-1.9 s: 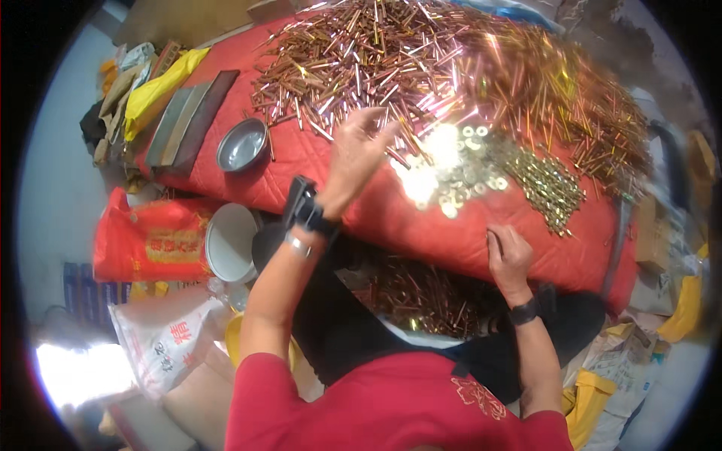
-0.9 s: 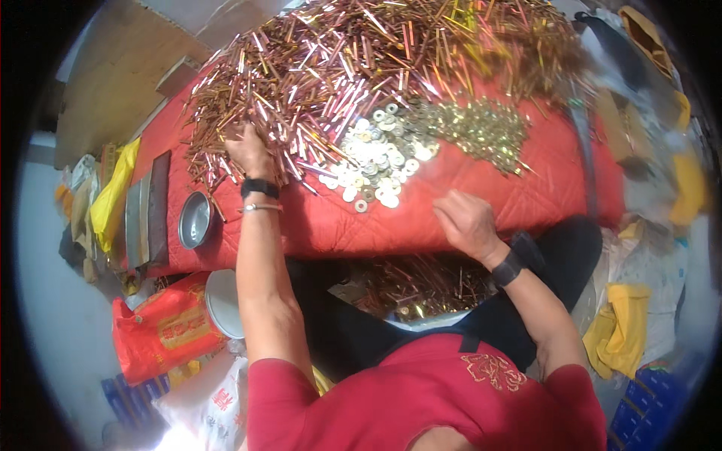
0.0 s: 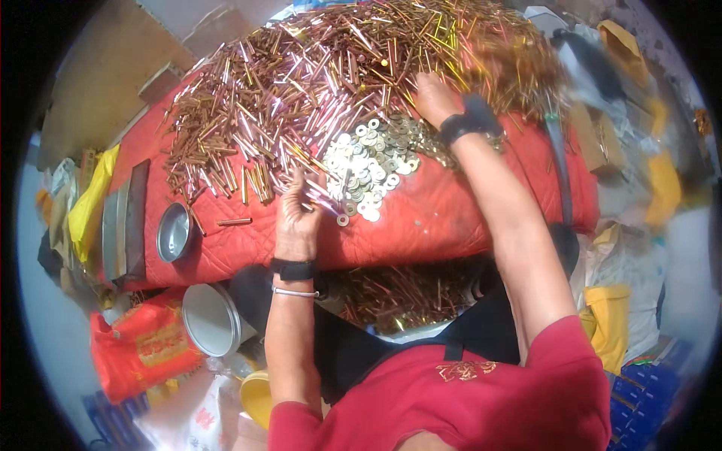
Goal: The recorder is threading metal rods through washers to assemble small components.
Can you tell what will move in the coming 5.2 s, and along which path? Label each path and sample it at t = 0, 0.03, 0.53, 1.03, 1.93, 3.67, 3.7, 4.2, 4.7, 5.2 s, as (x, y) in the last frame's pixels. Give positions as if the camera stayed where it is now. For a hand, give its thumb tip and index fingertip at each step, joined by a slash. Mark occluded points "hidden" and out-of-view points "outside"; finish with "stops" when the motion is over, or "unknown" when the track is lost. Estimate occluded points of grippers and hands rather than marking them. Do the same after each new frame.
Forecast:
bunch of copper tubes: (319, 198) (321, 198) (342, 201) (353, 205) (360, 209) (357, 223) (357, 223) (354, 204) (368, 207) (366, 202)
brass threaded rod: hidden hidden (424, 172) (415, 194) (373, 186) (362, 206) (362, 205) (384, 209) (401, 215) (397, 211)
left hand: (295, 172)/(297, 171) (297, 172)/(300, 170) (325, 171)/(333, 166) (340, 180)/(340, 170) (347, 180)/(354, 170) (359, 186)/(367, 184) (362, 189)/(369, 185) (381, 205)/(384, 206) (396, 214)/(395, 219) (393, 208)/(392, 211)
right hand: (416, 102)/(421, 86) (417, 102)/(423, 87) (434, 176)/(431, 168) (426, 187)/(428, 187) (407, 197)/(398, 184) (429, 175)/(429, 170) (419, 181)/(418, 176) (407, 184)/(399, 173) (416, 190)/(425, 196) (410, 180)/(402, 169)

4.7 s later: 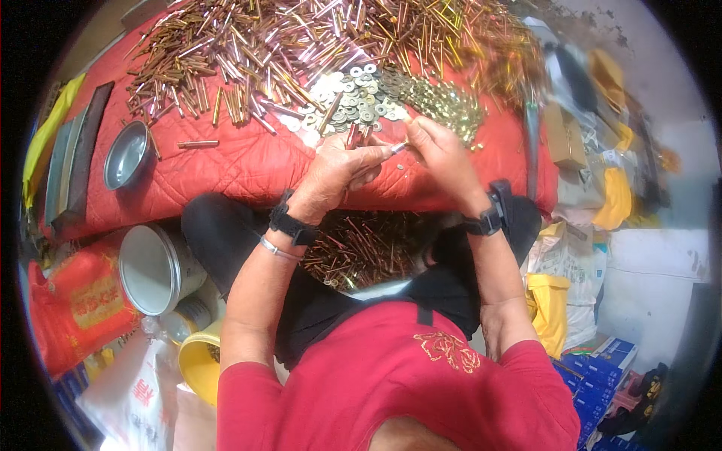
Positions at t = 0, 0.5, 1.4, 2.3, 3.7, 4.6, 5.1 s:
bunch of copper tubes: (359, 138) (354, 136) (353, 136) (355, 137) (326, 141) (317, 120) (332, 121)
brass threaded rod: hidden hidden hidden hidden hidden (414, 111) (417, 128)
left hand: (388, 148)/(383, 155) (381, 145)/(378, 149) (382, 146)/(380, 148) (381, 143)/(379, 150) (317, 118)/(324, 110) (332, 114)/(336, 108) (338, 113)/(348, 117)
right hand: (407, 131)/(411, 141) (404, 120)/(395, 111) (398, 128)/(397, 105) (398, 127)/(394, 108) (421, 60)/(425, 57) (422, 117)/(420, 109) (426, 130)/(427, 127)

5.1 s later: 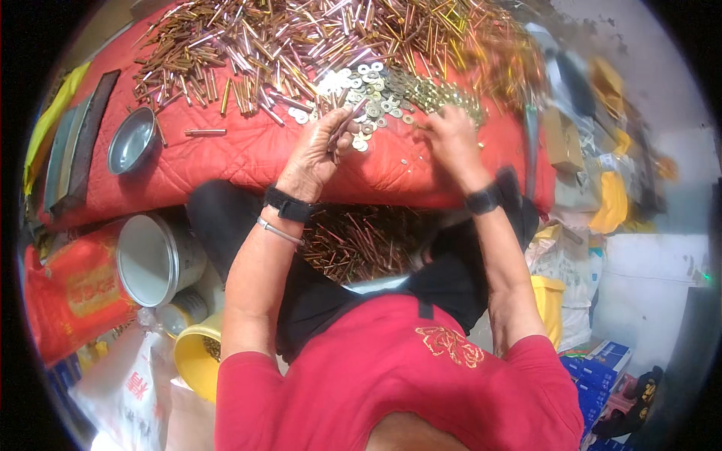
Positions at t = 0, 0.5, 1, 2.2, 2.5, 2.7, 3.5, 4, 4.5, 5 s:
bunch of copper tubes: (340, 115) (333, 111) (329, 108) (326, 123) (326, 124) (333, 129) (335, 125) (352, 120) (360, 119) (365, 123)
brass threaded rod: (421, 126) (418, 142) (418, 130) (354, 111) (356, 114) (363, 119) (340, 115) (382, 129) (390, 132) (396, 139)
left hand: (346, 107)/(355, 112) (354, 117)/(361, 113) (350, 110)/(357, 107) (330, 101)/(337, 102) (329, 101)/(337, 105) (341, 105)/(346, 109) (330, 116)/(345, 123) (376, 127)/(377, 134) (384, 129)/(386, 141) (389, 137)/(387, 143)
right hand: (429, 128)/(431, 125) (434, 140)/(431, 132) (426, 125)/(427, 126) (378, 133)/(370, 121) (384, 131)/(378, 117) (387, 137)/(382, 124) (407, 111)/(415, 108) (407, 113)/(400, 102) (409, 121)/(407, 113) (412, 122)/(411, 138)

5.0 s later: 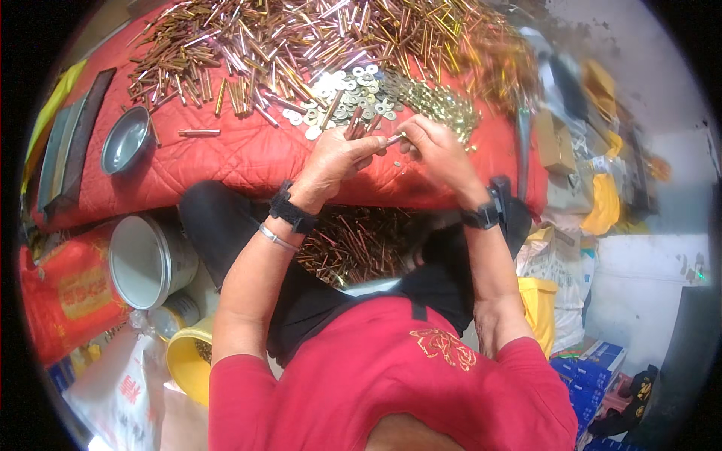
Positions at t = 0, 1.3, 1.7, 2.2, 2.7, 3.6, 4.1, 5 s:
bunch of copper tubes: (360, 124) (355, 124) (358, 126) (358, 129) (357, 129) (337, 125) stops
brass threaded rod: hidden hidden hidden hidden (423, 68) (418, 132) (409, 130) (405, 141)
left hand: (383, 139)/(381, 144) (375, 139)/(360, 123) (376, 142)/(368, 122) (378, 143)/(377, 152) (370, 130)/(375, 138) (342, 116)/(352, 124) (346, 122)/(351, 122) (352, 121)/(358, 118)
right hand: (406, 124)/(405, 140) (406, 119)/(407, 131) (397, 126)/(402, 106) (405, 121)/(401, 103) (426, 74)/(427, 74) (426, 118)/(427, 118) (419, 137)/(417, 128) (411, 138)/(405, 134)

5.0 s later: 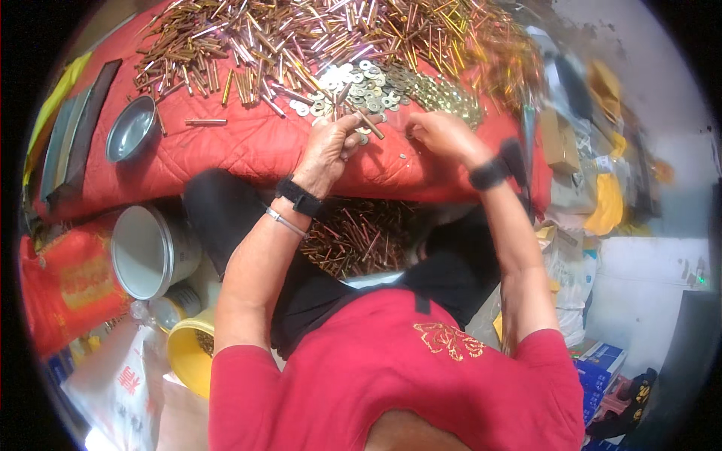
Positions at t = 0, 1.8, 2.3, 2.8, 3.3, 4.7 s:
bunch of copper tubes: (344, 115) (354, 139) (360, 116) (365, 117) (365, 118) (366, 123)
brass threaded rod: (410, 134) (371, 122) (394, 126) (398, 130) stops
left hand: (358, 113)/(364, 110) (369, 116)/(372, 122) (385, 128)/(384, 135) (385, 131)/(388, 143) stops
right hand: (416, 132)/(410, 128) (422, 118)/(419, 113) (408, 118)/(405, 110) (416, 121)/(411, 125) (409, 127)/(402, 124) (414, 119)/(415, 93)

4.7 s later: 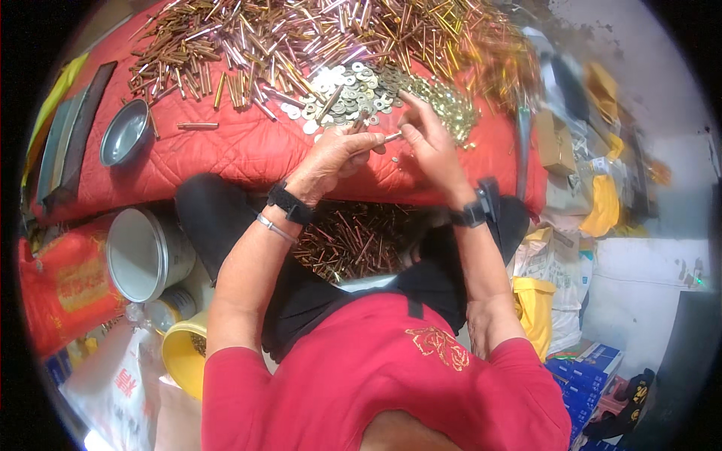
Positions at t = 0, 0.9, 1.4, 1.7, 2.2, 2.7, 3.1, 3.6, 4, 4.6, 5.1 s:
bunch of copper tubes: (357, 126) (359, 126) (358, 129) (359, 127) (329, 124) (317, 132) (340, 117) (340, 123) (340, 127) (338, 142) (337, 144)
brass threaded rod: hidden hidden hidden hidden hidden (432, 85) (381, 120) (387, 126) (391, 133) (354, 127) (343, 131)
left hand: (380, 137)/(379, 149) (380, 139)/(379, 152) (378, 143)/(377, 155) (377, 143)/(372, 155) (340, 118)/(348, 120) (319, 108)/(328, 109) (351, 121)/(354, 129) (337, 106)/(342, 103) (341, 111)/(349, 101) (333, 109)/(341, 105) (337, 117)/(346, 120)
right hand: (405, 122)/(406, 96) (400, 127)/(403, 103) (401, 125)/(401, 104) (391, 132)/(385, 121) (430, 68)/(436, 62) (440, 83)/(435, 77) (392, 126)/(387, 121) (388, 124)/(388, 121) (398, 133)/(388, 124) (379, 145)/(373, 131) (419, 107)/(419, 102)

